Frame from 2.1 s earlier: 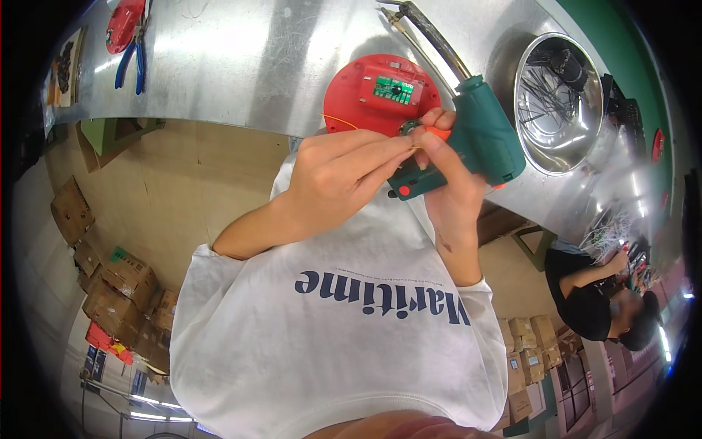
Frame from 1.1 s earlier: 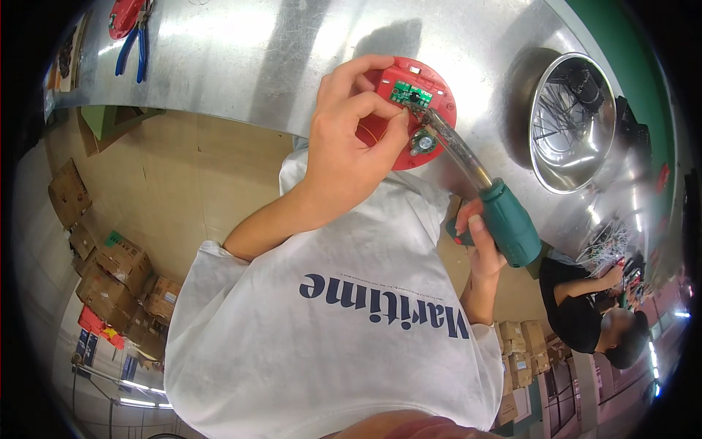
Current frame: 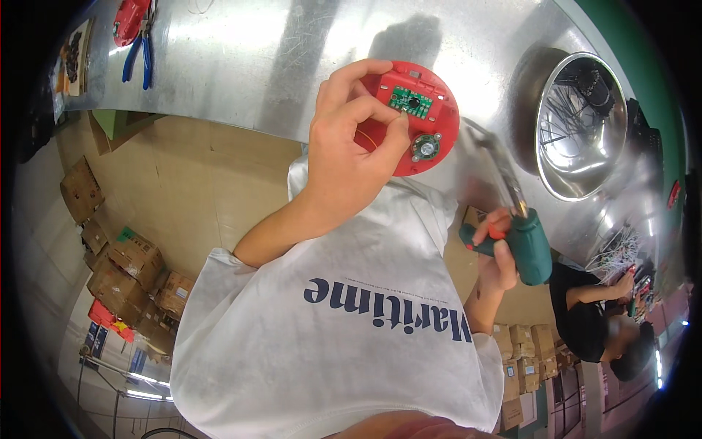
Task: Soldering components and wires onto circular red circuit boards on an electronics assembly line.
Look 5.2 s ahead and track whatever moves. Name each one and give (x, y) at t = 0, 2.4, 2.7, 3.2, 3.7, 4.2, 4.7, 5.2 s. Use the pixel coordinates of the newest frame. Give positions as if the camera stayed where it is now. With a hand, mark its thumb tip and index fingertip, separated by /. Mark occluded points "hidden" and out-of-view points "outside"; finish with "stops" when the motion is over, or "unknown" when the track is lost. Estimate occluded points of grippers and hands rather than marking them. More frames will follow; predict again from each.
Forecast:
green soldering gun: (526, 237) (562, 258) (553, 254) (553, 255) (551, 250) (553, 251) (555, 240) (533, 178)
thin black wire sleeve: hidden hidden hidden hidden hidden hidden (526, 218) (461, 175)
right hand: (494, 245)/(498, 207) (558, 258)/(552, 246) (551, 255)/(543, 243) (543, 259)/(540, 240) (539, 253)/(535, 235) (541, 253)/(537, 235) (524, 232)/(537, 210) (473, 170)/(503, 153)

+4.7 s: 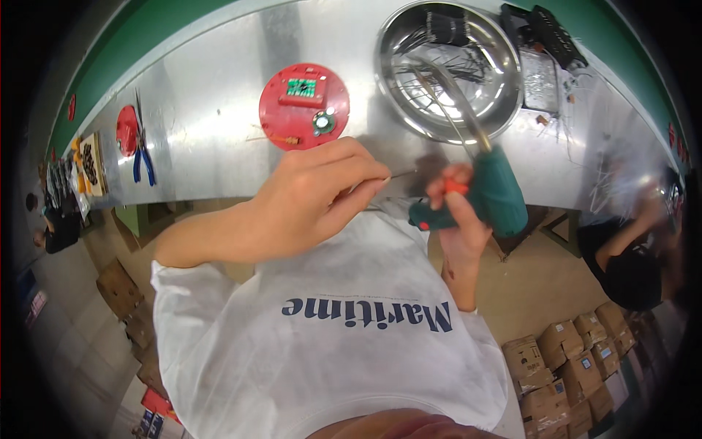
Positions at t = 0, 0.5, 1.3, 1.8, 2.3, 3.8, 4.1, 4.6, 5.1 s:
green soldering gun: (494, 187) (416, 141) (395, 137) (375, 140) (362, 139) (428, 170) (442, 183) stops
red disc with circuit board: (304, 106) (304, 106) (304, 106) (304, 106) (304, 106) (298, 142) stops
thin black wire sleeve: (403, 175) (356, 174) hidden hidden hidden hidden hidden hidden hidden
left hand: (373, 186)/(385, 176) (340, 186)/(345, 177) (309, 164)/(311, 158) (329, 190)/(333, 175) (311, 181)/(313, 175) (311, 149)/(308, 145) stops
right hand: (451, 195)/(459, 169) (366, 165)/(380, 139) (349, 171)/(364, 133) (339, 167)/(348, 144) (324, 168)/(330, 147) (397, 190)/(398, 181) (412, 200)/(412, 192) (417, 202)/(416, 184) (418, 204)/(417, 188)

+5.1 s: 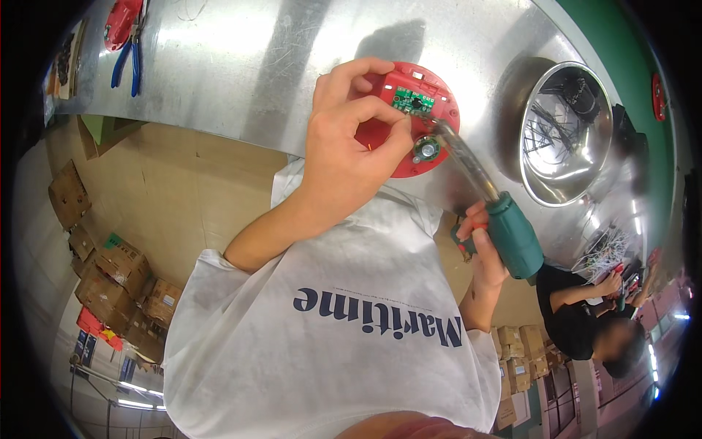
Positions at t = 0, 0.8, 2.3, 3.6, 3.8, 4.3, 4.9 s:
green soldering gun: (509, 227) (515, 231) (521, 230) (527, 221) (524, 225) (529, 241) (517, 217)
left hand: (402, 126)/(400, 121) (395, 121)/(390, 122) (381, 126)/(381, 122) (402, 120)/(396, 120) (401, 118)/(397, 119) (396, 120)/(392, 118) (394, 116)/(393, 119)
right hand: (475, 231)/(476, 212) (484, 235)/(482, 213) (491, 234)/(491, 213) (490, 225)/(490, 205) (488, 221)/(490, 202) (505, 246)/(504, 220) (482, 223)/(484, 194)

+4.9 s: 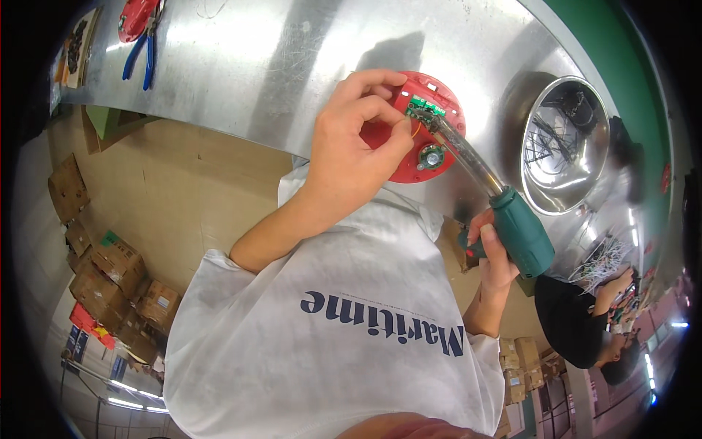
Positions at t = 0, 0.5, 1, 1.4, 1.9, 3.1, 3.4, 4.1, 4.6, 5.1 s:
green soldering gun: (517, 224) (526, 227) (524, 226) (533, 249) (521, 252) (524, 261) (564, 314) (537, 262) (536, 260) (539, 253)
right hand: (483, 229)/(485, 202) (492, 232)/(490, 214) (490, 233)/(489, 213) (513, 257)/(511, 231) (503, 258)/(503, 230) (513, 261)/(514, 243) (563, 280)/(563, 274) (529, 259)/(524, 242) (528, 257)/(525, 239) (514, 242)/(523, 224)

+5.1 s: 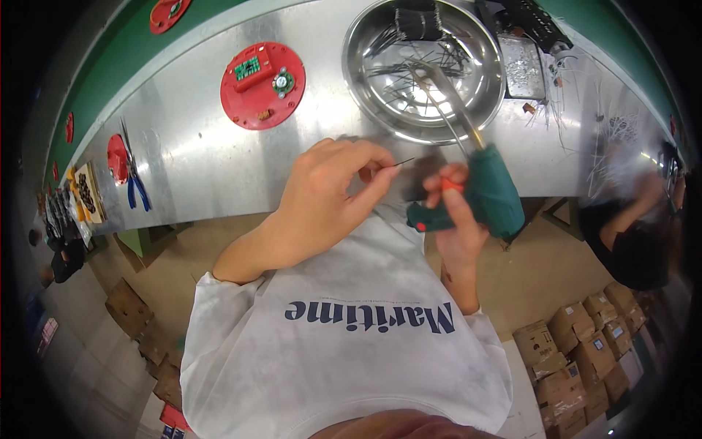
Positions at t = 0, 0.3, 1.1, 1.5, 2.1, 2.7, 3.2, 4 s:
green soldering gun: (491, 187) (440, 150) (398, 141) (339, 148) (341, 144) (360, 149) (427, 189) (431, 190)
red disc with circuit board: (263, 86) (263, 86) (263, 86) (263, 86) (263, 86) (263, 86) (290, 166) (294, 164)
thin black wire sleeve: (403, 162) (372, 177) hidden hidden hidden hidden hidden hidden
left hand: (380, 171)/(385, 160) (356, 188)/(355, 182) (288, 160)/(291, 149) (296, 204)/(298, 196) (305, 203)/(303, 192) (296, 193)/(290, 187) (291, 178)/(287, 178) (289, 175)/(286, 174)
right hand: (450, 192)/(452, 169) (385, 177)/(400, 143) (353, 177)/(364, 138) (309, 188)/(310, 160) (316, 178)/(318, 156) (337, 176)/(336, 160) (397, 212)/(399, 194) (403, 213)/(400, 192)

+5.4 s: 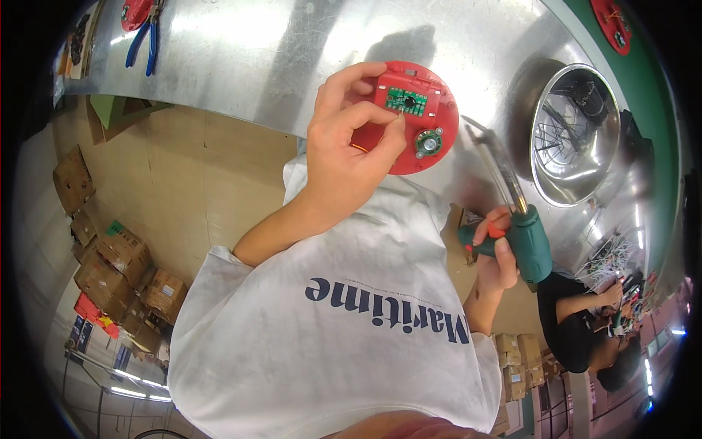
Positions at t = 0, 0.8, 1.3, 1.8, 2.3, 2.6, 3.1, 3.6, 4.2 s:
green soldering gun: (529, 239) (541, 256) (539, 246) (534, 252) (538, 252) (538, 253) (539, 251) stops
thin black wire sleeve: hidden hidden hidden hidden hidden hidden hidden (565, 146) (533, 207)
left hand: (397, 127)/(394, 124) (378, 117)/(397, 71) unknown
right hand: (498, 244)/(498, 210) (526, 259)/(525, 238) (527, 245)/(523, 229) (527, 249)/(521, 230) (527, 254)/(522, 234) (525, 254)/(522, 235) (525, 252)/(524, 233) (527, 252)/(523, 233) (519, 240)/(529, 221)

